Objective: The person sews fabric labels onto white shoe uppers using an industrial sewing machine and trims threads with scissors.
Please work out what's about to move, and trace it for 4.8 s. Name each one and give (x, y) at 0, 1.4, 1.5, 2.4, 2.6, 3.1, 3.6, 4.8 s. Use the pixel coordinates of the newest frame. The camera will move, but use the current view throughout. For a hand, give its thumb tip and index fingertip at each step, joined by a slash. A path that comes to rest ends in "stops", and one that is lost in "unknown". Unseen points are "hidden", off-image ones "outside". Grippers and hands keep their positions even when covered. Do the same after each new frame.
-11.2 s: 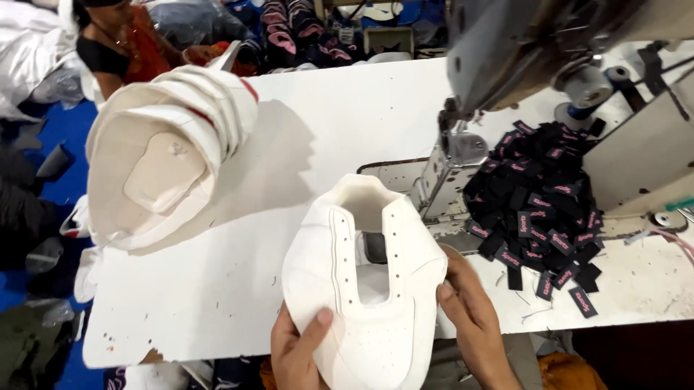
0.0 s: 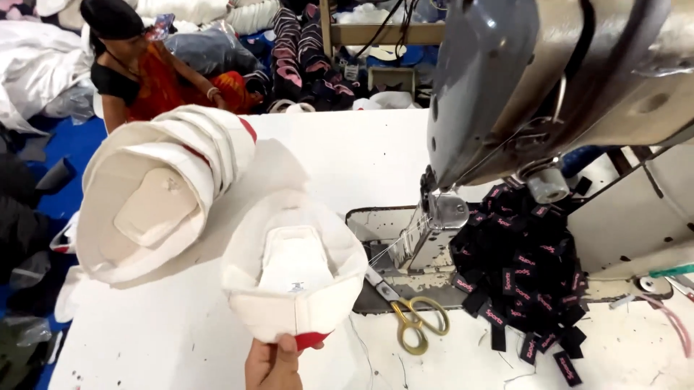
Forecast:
white shoe upper with red heel patch: (141, 214) (141, 214) (141, 214) (141, 214) (164, 220) (321, 349) (372, 355) (375, 343)
scissors with gold handles: (406, 308) (396, 319) (412, 315) (424, 297) (421, 302) (468, 318) stops
left hand: (284, 328)/(289, 306) (289, 337)/(283, 338) (296, 329)/(302, 332) (213, 257)/(187, 228) (194, 256)/(190, 241) (258, 357)/(261, 343) outside/(327, 340) outside/(326, 341)
right hand: (629, 326)/(621, 300) (406, 356)/(384, 336) (410, 343)/(404, 319) (437, 324)/(436, 307) (433, 336)/(431, 315) outside/(387, 352) outside/(425, 343) outside/(422, 347)

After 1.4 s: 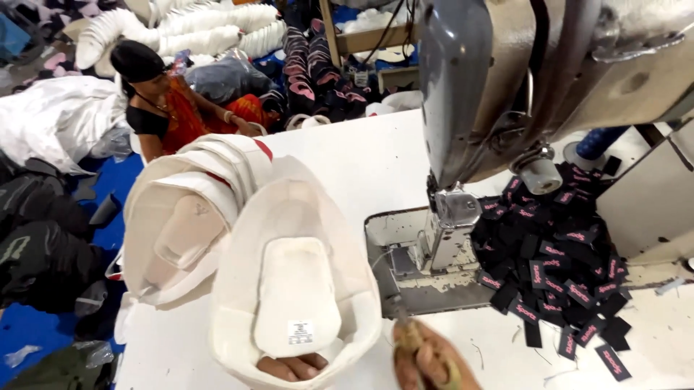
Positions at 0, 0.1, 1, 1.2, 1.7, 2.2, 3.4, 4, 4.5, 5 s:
white shoe upper with red heel patch: (177, 232) (177, 232) (177, 232) (170, 249) (331, 362) (380, 363) (382, 351) stops
scissors with gold handles: (406, 327) (420, 323) (426, 309) (422, 317) (465, 336) stops
left hand: (303, 355)/(296, 356) (309, 346)/(315, 348) (220, 280)/(193, 255) (202, 281)/(197, 267) (269, 377)/(273, 363) outside/(337, 355) stops
right hand: (419, 365)/(396, 346) (422, 350)/(414, 327) (449, 329)/(446, 311) (446, 342)/(441, 320) outside/(399, 362) outside/(436, 349) outside/(434, 354) outside/(431, 357) outside/(432, 355) outside/(434, 351)

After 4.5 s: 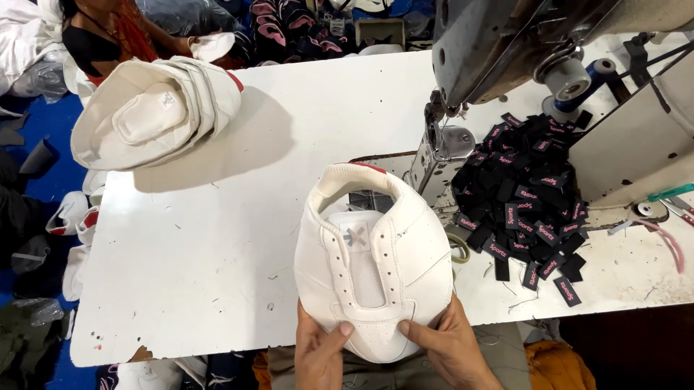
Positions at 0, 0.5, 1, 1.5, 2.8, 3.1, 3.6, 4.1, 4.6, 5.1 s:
white shoe upper with red heel patch: (373, 263) (374, 264) (374, 268) (370, 271) (372, 270) (352, 268) (377, 272) (352, 283) (345, 266) (346, 278)
left hand: (349, 323)/(323, 278) (351, 323)/(324, 279) (354, 326)/(327, 283) (357, 332)/(335, 292) (355, 331)/(336, 291) (347, 328)/(333, 293) (325, 328)/(300, 292) (333, 323)/(312, 286) (332, 328)/(317, 300) (326, 327)/(317, 296)
right hand: (404, 324)/(414, 276) (406, 324)/(416, 272) (410, 325)/(415, 272) (414, 324)/(419, 275) (413, 322)/(417, 276) (400, 314)/(408, 271) (432, 291)/(420, 286) (439, 285)/(400, 288) (451, 277)/(404, 266) (446, 286)/(399, 276)

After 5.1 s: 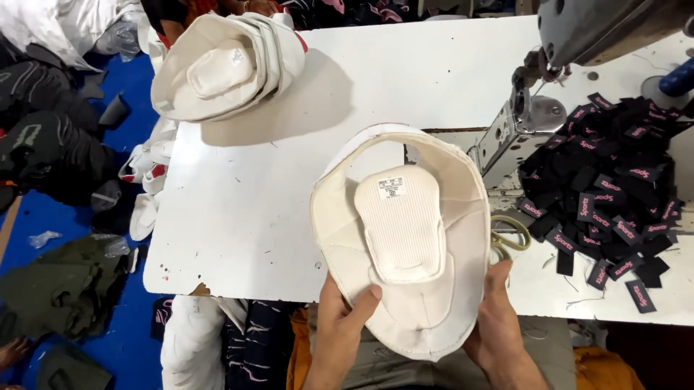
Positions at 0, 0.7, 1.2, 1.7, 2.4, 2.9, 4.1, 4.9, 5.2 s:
white shoe upper with red heel patch: (400, 241) (401, 236) (383, 275) (385, 253) (380, 262) (389, 255) (401, 224) (405, 226) (408, 226)
left hand: (375, 286)/(366, 256) (359, 281)/(327, 251) (376, 301)/(369, 234) (400, 313)/(392, 257) (354, 292)/(371, 257) (329, 289)/(351, 258) (356, 305)/(343, 237) (362, 304)/(348, 236) (367, 304)/(349, 236)
right hand: (504, 262)/(450, 248) (444, 294)/(446, 258) (445, 274)/(447, 245) (487, 250)/(445, 235) (470, 249)/(441, 233) (487, 250)/(450, 236) (454, 318)/(464, 239) (452, 314)/(459, 240) (457, 312)/(459, 235)

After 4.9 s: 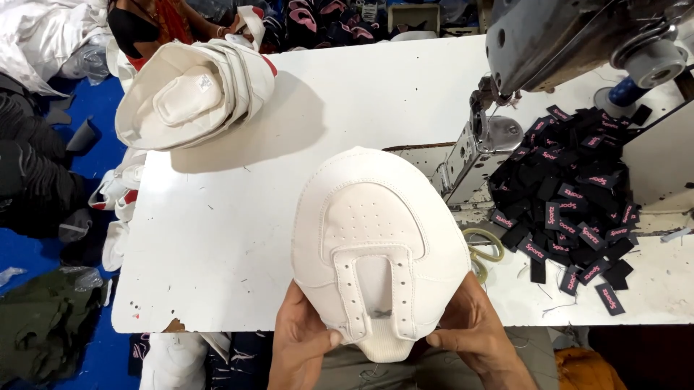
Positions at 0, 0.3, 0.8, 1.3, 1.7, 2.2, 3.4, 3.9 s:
white shoe upper with red heel patch: (380, 251) (383, 251) (390, 250) (389, 246) (389, 247) (392, 324) (396, 239) (461, 158)
left hand: (339, 335)/(324, 264) (344, 336)/(325, 265) (357, 336)/(332, 268) (360, 330)/(343, 277) (359, 333)/(343, 279) (342, 378)/(367, 312) (442, 298)/(384, 244) (492, 204)/(449, 143)
right hand: (430, 338)/(435, 260) (436, 336)/(434, 256) (448, 333)/(436, 254) (456, 322)/(439, 253) (458, 320)/(438, 256) (483, 292)/(481, 217) (442, 244)/(444, 237) (520, 168)/(546, 152)

